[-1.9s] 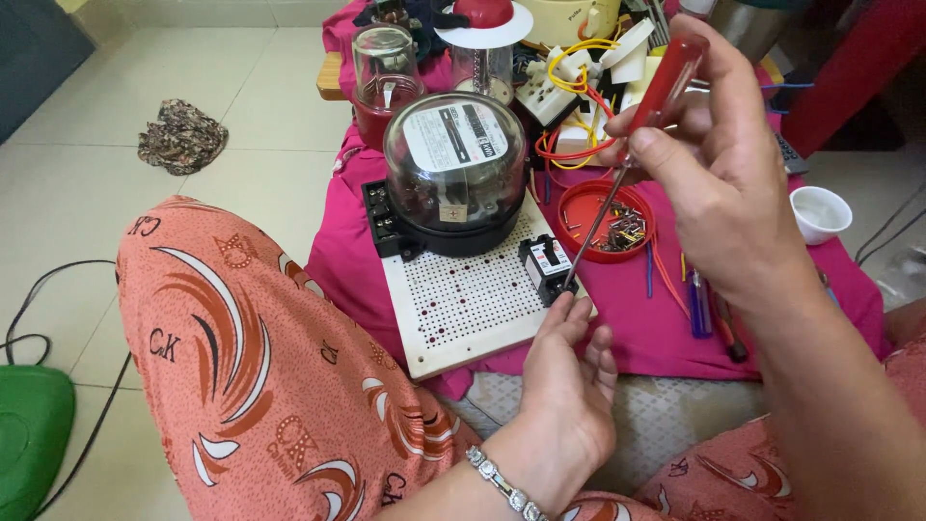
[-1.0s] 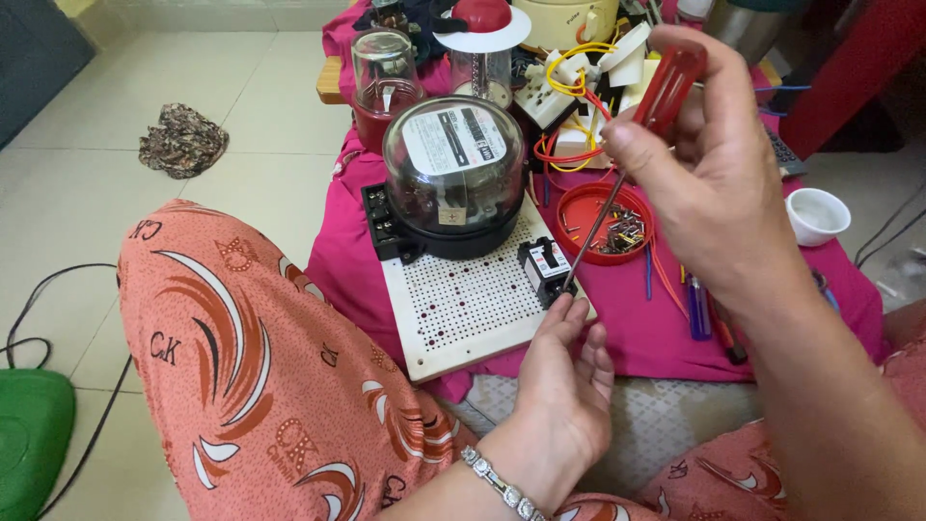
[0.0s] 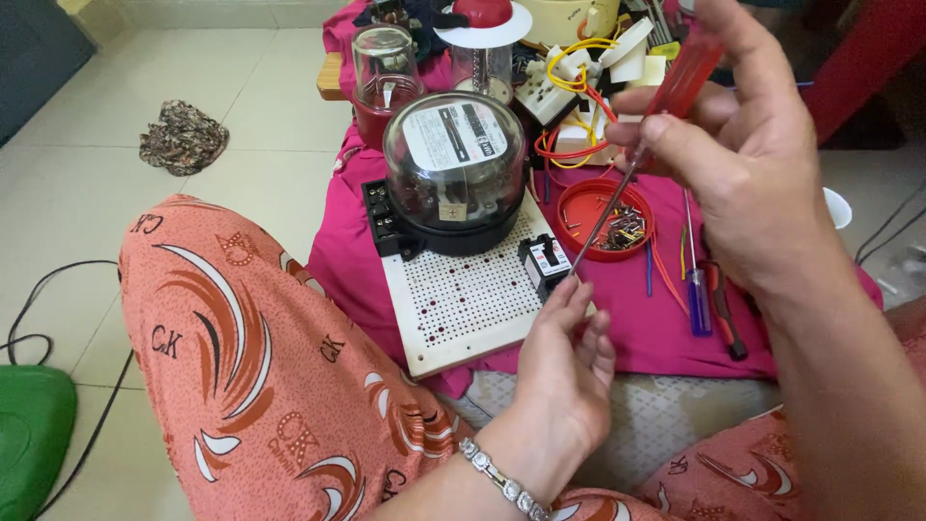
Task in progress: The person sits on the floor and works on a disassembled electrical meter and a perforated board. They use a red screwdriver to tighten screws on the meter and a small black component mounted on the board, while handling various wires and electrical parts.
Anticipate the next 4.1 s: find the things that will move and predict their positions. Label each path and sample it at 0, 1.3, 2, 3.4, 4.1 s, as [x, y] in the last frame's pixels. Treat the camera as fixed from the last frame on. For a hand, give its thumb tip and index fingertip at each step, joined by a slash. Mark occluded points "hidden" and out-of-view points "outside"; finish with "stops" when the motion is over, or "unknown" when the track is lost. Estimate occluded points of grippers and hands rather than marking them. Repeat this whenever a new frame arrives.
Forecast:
red-handled screwdriver: [642, 148] [637, 161] [640, 147] [735, 209] [713, 140]
left hand: [576, 307]/[575, 277] [578, 318]/[570, 293] [576, 292]/[574, 264] [575, 284]/[529, 234] [571, 291]/[527, 239]
right hand: [658, 139]/[704, 6] [652, 134]/[658, 36] [667, 139]/[673, 34] [734, 114]/[716, 111] [779, 66]/[759, 66]

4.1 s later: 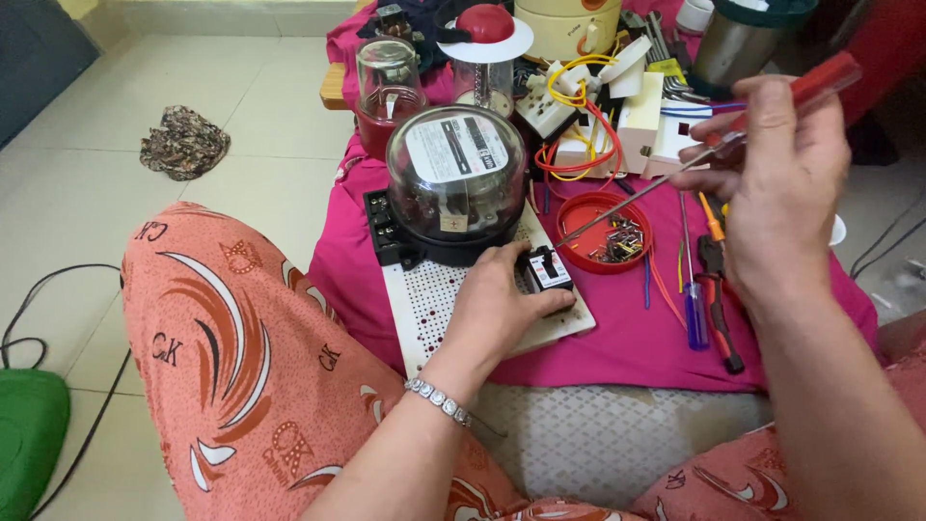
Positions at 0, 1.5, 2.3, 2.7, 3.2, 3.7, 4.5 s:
red-handled screwdriver: [709, 155] [560, 122] [531, 119] [531, 119] [516, 90] [517, 109] [531, 105]
left hand: [568, 300]/[526, 247] [537, 221]/[532, 220] [529, 226]/[524, 226] [534, 227]/[521, 239] stops
right hand: [773, 86]/[754, 84] [554, 105]/[532, 86] outside/[537, 62] outside/[513, 36] outside/[480, 76] [488, 1]/[495, 108] [530, 100]/[517, 48]

